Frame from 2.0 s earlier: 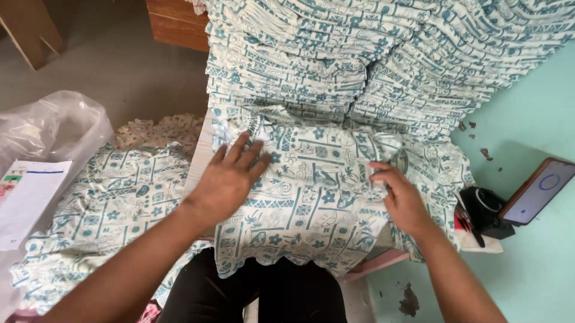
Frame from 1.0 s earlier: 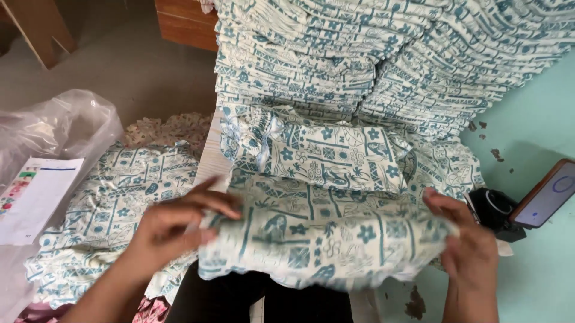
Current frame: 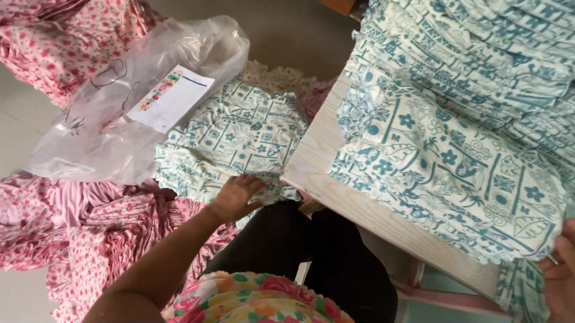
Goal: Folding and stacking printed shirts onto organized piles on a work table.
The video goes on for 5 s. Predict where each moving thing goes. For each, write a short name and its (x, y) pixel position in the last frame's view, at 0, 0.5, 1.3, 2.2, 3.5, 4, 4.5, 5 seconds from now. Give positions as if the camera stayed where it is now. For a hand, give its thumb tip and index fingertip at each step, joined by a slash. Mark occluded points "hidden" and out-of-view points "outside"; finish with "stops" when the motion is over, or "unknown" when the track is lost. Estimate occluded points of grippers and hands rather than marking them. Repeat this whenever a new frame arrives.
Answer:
teal printed shirt: (235, 142) (265, 162) (380, 248) (525, 246) (520, 210) (541, 218) stops
left hand: (263, 205)/(265, 187) (259, 120)/(271, 125) (410, 162)/(380, 136) (374, 123)/(408, 122) (450, 155)/(453, 121) outside outside outside
right hand: (553, 240)/(566, 220) (566, 320)/(520, 275) (454, 272)/(464, 255) outside (518, 293)/(551, 287) outside outside outside

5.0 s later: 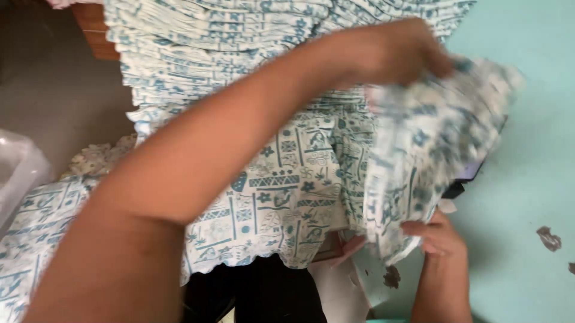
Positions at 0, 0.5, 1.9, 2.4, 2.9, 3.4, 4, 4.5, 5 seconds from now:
teal printed shirt: (261, 193) (261, 193) (250, 152) (257, 153) (257, 153) (257, 153) hidden hidden hidden
teal printed shorts: (427, 148) (238, 144) hidden hidden hidden hidden hidden hidden hidden
teal printed shirt: (36, 229) (36, 229) (36, 229) (58, 258) (32, 242) (191, 264) (238, 189) (241, 178) (242, 181)
left hand: (429, 79)/(445, 83) (158, 160)/(158, 123) (142, 149)/(149, 124) (90, 318)/(111, 276) outside outside/(17, 208) (70, 96)/(83, 100) (165, 106)/(173, 100) (207, 125)/(211, 107)
right hand: (403, 230)/(400, 209) (295, 132)/(303, 116) (331, 147)/(329, 130) (350, 204)/(345, 192) (279, 238)/(275, 228) (307, 233)/(304, 211) (409, 105)/(412, 102) (320, 107)/(329, 104) (388, 217)/(378, 234)

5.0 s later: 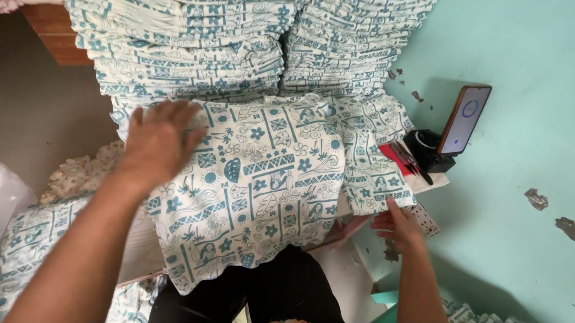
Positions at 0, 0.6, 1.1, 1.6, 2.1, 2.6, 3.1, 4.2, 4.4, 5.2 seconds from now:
teal printed shirt: (247, 184) (219, 221) (219, 221) (219, 221) (219, 221) (219, 221) (235, 219) (211, 155) (217, 150) (241, 139)
teal printed shorts: (373, 161) (320, 133) (260, 101) (242, 134) (241, 137) (245, 145) (228, 146) hidden hidden hidden
stack of folded printed shirts: (254, 179) (254, 179) (254, 179) (254, 179) (254, 179) (254, 179) (254, 179) (254, 179) (254, 179) (243, 163)
left hand: (203, 130)/(203, 111) (229, 125)/(271, 139) (142, 117)/(122, 73) (138, 162)/(141, 129) (162, 143)/(159, 112) (200, 159)/(202, 134) (170, 229)/(119, 199) (135, 105)/(131, 87) (194, 106)/(182, 96) (171, 120)/(162, 142)

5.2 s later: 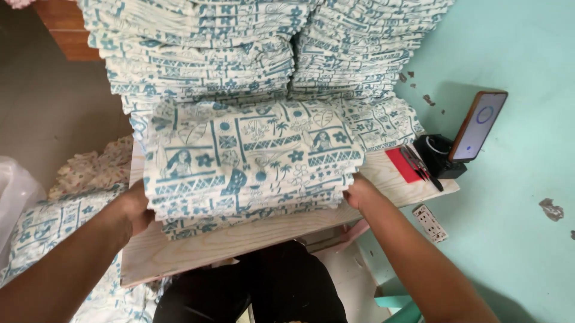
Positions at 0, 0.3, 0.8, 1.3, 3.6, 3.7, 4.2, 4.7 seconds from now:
teal printed shirt: (252, 148) (275, 178) (310, 183) (401, 57) hidden hidden hidden hidden
stack of folded printed shirts: (252, 170) (275, 192) (310, 201) (400, 75) (315, 134) stops
teal printed shirt: (54, 229) (54, 229) (54, 229) (54, 229) (68, 300) (73, 303) (69, 303) (74, 300)
left hand: (183, 129)/(172, 149) (196, 116)/(188, 135) (191, 110)/(194, 121) (315, 51)/(299, 73) outside/(115, 316) (79, 322)/(85, 311) (109, 320)/(89, 287) (99, 302)/(102, 285)
right hand: (358, 154)/(356, 160) (371, 151)/(366, 157) (387, 168)/(378, 168) (410, 162)/(395, 161) (356, 201)/(354, 198) (358, 201)/(355, 197) (360, 203)/(357, 199) (361, 206)/(359, 202)

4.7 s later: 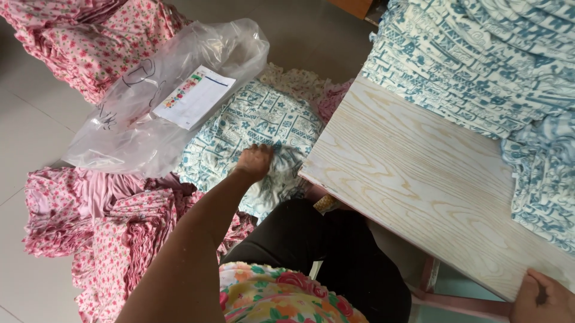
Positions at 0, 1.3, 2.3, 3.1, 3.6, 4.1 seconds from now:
teal printed shirt: (253, 144) (250, 145) (319, 210) (350, 239) (376, 217) (516, 243)
left hand: (265, 157)/(270, 149) (251, 126)/(253, 127) (382, 259)/(389, 259) (427, 204)/(416, 208) (389, 176)/(403, 187) (458, 121)/(469, 110)
right hand: (533, 279)/(532, 272) (536, 268)/(534, 270) (409, 236)/(382, 216) (430, 251)/(439, 233) (569, 254)/(562, 240) outside

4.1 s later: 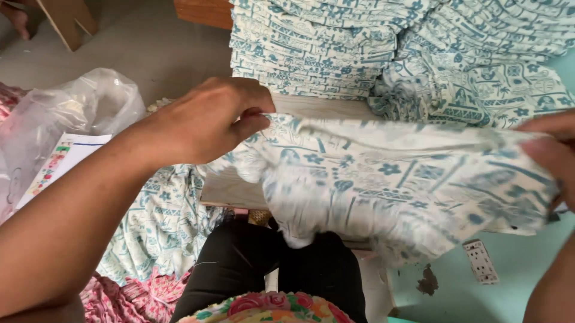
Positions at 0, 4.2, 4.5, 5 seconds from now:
teal printed shirt: (395, 184) (316, 165) stops
bunch of teal printed shorts: hidden outside (467, 191) (468, 194)
left hand: (268, 124)/(274, 111) (287, 146)/(277, 125) (287, 145)/(277, 126) (336, 155)/(333, 126)
right hand: (523, 136)/(512, 132) outside (494, 156)/(483, 150) (493, 163)/(497, 156)

